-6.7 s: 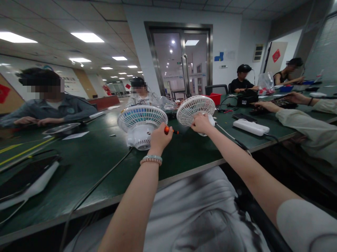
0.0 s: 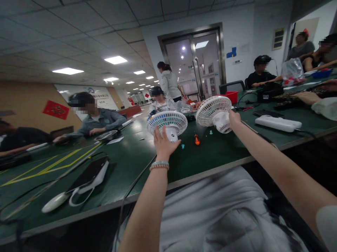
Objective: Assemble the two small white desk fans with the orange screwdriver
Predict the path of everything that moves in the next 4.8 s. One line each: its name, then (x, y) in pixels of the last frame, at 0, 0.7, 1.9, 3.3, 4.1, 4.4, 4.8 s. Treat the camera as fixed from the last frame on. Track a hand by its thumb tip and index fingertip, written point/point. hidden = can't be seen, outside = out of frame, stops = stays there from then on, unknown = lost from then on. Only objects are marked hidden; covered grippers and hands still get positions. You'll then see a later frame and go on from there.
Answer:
small teal plastic knob: (183, 146) (183, 146) hidden hidden hidden (184, 143) (182, 137)
left hand: (179, 141)/(164, 127) (178, 141)/(164, 129) (177, 143)/(166, 132) (178, 143)/(166, 132) (177, 142)/(163, 133) stops
right hand: (228, 109)/(227, 111) (179, 136)/(170, 127) (182, 148)/(180, 146) (184, 147)/(186, 144) (187, 146)/(184, 144) (187, 145)/(183, 145) (183, 139)/(179, 138)

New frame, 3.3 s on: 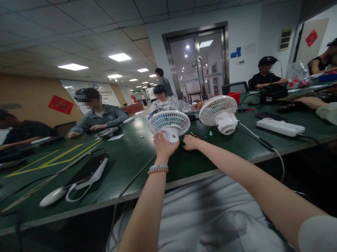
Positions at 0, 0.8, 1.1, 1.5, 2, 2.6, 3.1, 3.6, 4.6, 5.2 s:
small teal plastic knob: hidden hidden (182, 143) (181, 138) (177, 136) stops
left hand: (177, 143)/(165, 131) (176, 142)/(162, 132) (176, 142)/(161, 133) (176, 142)/(161, 133) (176, 141)/(162, 133) (176, 141)/(161, 133) (178, 141)/(176, 131) (177, 139)/(179, 131) stops
right hand: (183, 147)/(185, 144) (185, 147)/(182, 144) (186, 146)/(182, 145) (182, 139)/(178, 138) (180, 137)/(177, 136) (178, 137)/(175, 134) (179, 137)/(175, 136) (180, 136)/(177, 134) (179, 136)/(175, 135) (189, 141)/(184, 140)

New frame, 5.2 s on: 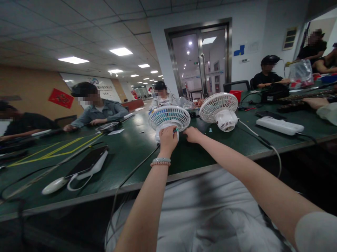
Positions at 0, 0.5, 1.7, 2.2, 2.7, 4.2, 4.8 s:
right hand: (188, 137)/(183, 136) (187, 139)/(185, 140) (180, 130)/(177, 131) (178, 130)/(175, 131) (177, 130)/(175, 130) (178, 133)/(171, 132) (177, 137)/(170, 132)

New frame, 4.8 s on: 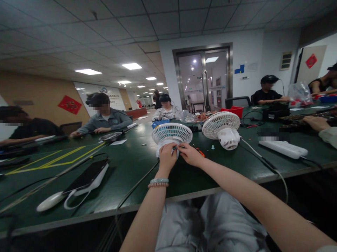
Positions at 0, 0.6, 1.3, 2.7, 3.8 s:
orange and black screwdriver: (200, 151) (200, 151) (200, 151) hidden (203, 134)
right hand: (182, 154)/(175, 148) (183, 153)/(175, 148) (183, 153)/(176, 146) (196, 152)/(197, 146) (204, 129)/(207, 126)

